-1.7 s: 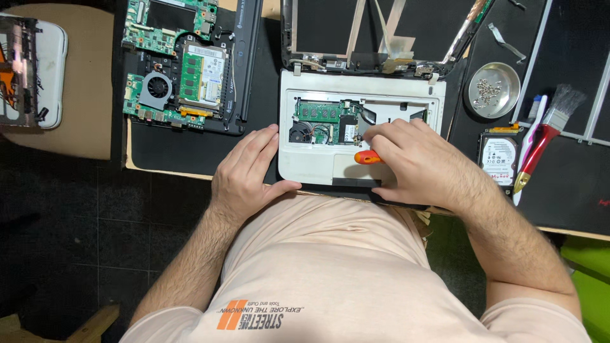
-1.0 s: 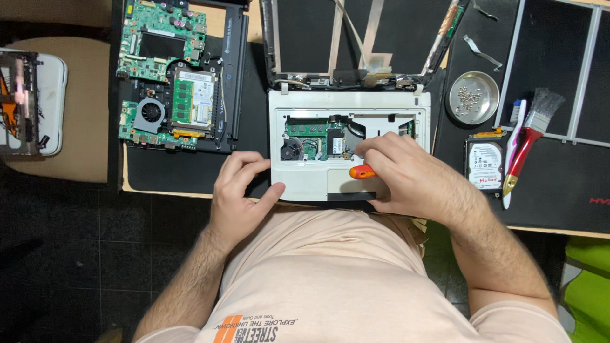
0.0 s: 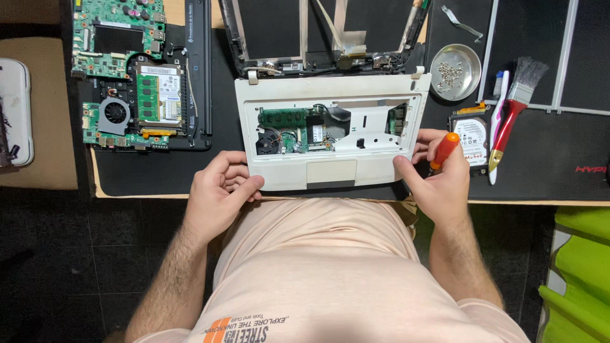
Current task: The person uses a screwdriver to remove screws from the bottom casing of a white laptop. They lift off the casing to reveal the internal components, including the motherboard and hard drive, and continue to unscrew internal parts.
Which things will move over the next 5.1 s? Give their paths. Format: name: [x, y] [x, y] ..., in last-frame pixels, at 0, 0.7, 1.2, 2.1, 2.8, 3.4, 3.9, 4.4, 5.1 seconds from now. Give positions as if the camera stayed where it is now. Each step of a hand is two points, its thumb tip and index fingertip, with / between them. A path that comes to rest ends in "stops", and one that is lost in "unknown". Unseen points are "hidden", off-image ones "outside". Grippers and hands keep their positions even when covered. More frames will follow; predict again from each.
orange and red screwdriver: [443, 152] [467, 162] [471, 163] [446, 131] [449, 141] [460, 156] [450, 153] [451, 151] [439, 166]
white laptop palmrest casing: [331, 135] [343, 154] [339, 155] [305, 123] outside [48, 109] [79, 114] [68, 113] [51, 120]
left hand: [258, 180]/[254, 163] [258, 187]/[252, 178] [255, 195]/[251, 186] [237, 194]/[236, 189] [10, 188]/[18, 183] [80, 164]/[82, 158] [105, 159]/[109, 155] [111, 160]/[111, 159] [39, 178]/[48, 178]
right hand: [398, 157]/[429, 162] [413, 169]/[450, 169] [417, 167]/[454, 172] [409, 149]/[427, 146] [416, 126]/[431, 147] [431, 133]/[444, 152] [421, 132]/[435, 152] [419, 133]/[438, 150] [407, 151]/[424, 167]

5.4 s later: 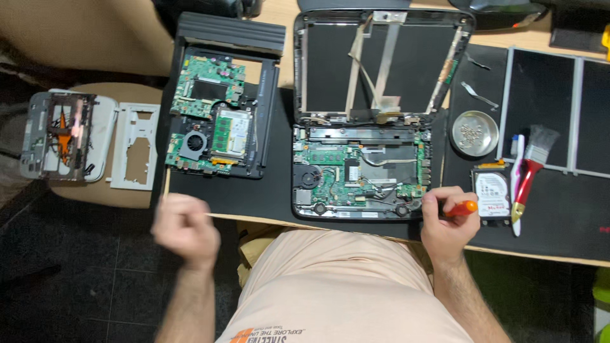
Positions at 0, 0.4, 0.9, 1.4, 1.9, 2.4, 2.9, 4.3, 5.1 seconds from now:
orange and red screwdriver: [460, 210] [456, 197] [460, 207] [482, 166] [448, 146] [443, 148] [440, 150] [444, 146] [444, 147]
open laptop with stripped screen lid: [365, 135] [358, 137] [358, 150] stops
left hand: [190, 200]/[205, 214] [292, 192]/[292, 171] [283, 199]/[287, 174] [310, 181]/[307, 174] [319, 178]/[317, 169] stops
right hand: [428, 190]/[447, 212] [432, 188]/[442, 194] [428, 205]/[450, 212] [465, 164]/[453, 167] [429, 146]/[459, 132] [426, 146]/[450, 134] [439, 151]/[444, 136] [466, 142]/[444, 129] [473, 143]/[450, 123]

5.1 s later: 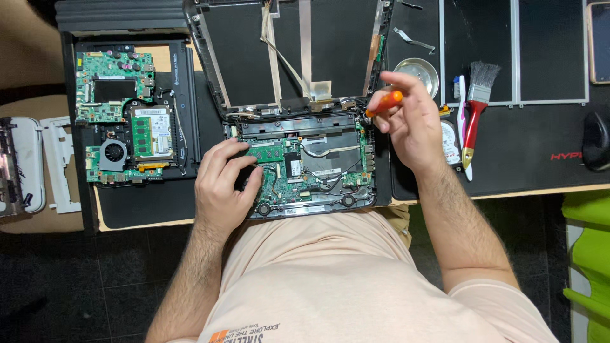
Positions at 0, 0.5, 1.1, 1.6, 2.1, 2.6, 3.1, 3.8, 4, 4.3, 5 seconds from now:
orange and red screwdriver: [383, 104] [382, 101] [379, 102] [381, 101] [380, 103] [389, 101] [455, 77] [415, 120] [380, 160] [380, 175] [381, 170]
left hand: [259, 164]/[255, 159] [259, 165]/[256, 159] [259, 165]/[255, 160] [259, 164]/[255, 159] [259, 164]/[254, 159] [259, 164]/[255, 159] [257, 164]/[252, 159] [259, 163]/[254, 159] [259, 163]/[255, 159] [259, 163]/[255, 159] [341, 178]/[337, 177]
right hand: [409, 95]/[386, 77] [387, 100]/[383, 86] [392, 99]/[378, 81] [395, 99]/[381, 79] [393, 101]/[380, 90] [392, 101]/[389, 77] [429, 77]/[444, 74] [384, 127]/[402, 115] [362, 163]/[369, 156] [357, 175]/[369, 170] [356, 167]/[384, 161]

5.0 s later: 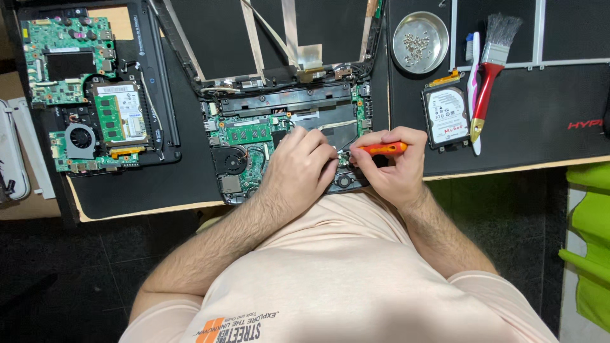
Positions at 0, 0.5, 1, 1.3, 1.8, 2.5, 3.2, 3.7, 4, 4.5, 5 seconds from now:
orange and red screwdriver: [379, 149] [377, 149] [377, 153] [378, 158] [356, 178] [365, 177] [373, 174] [385, 151] [392, 124] [364, 120] [360, 123]
right hand: [352, 146]/[382, 139] [352, 148]/[381, 141] [350, 151]/[378, 147] [350, 154]/[378, 151] [345, 177]/[355, 190] [349, 177]/[370, 185] [354, 168]/[377, 172] [373, 149]/[397, 138] [380, 123]/[404, 99] [353, 131]/[379, 92] [352, 133]/[372, 95]

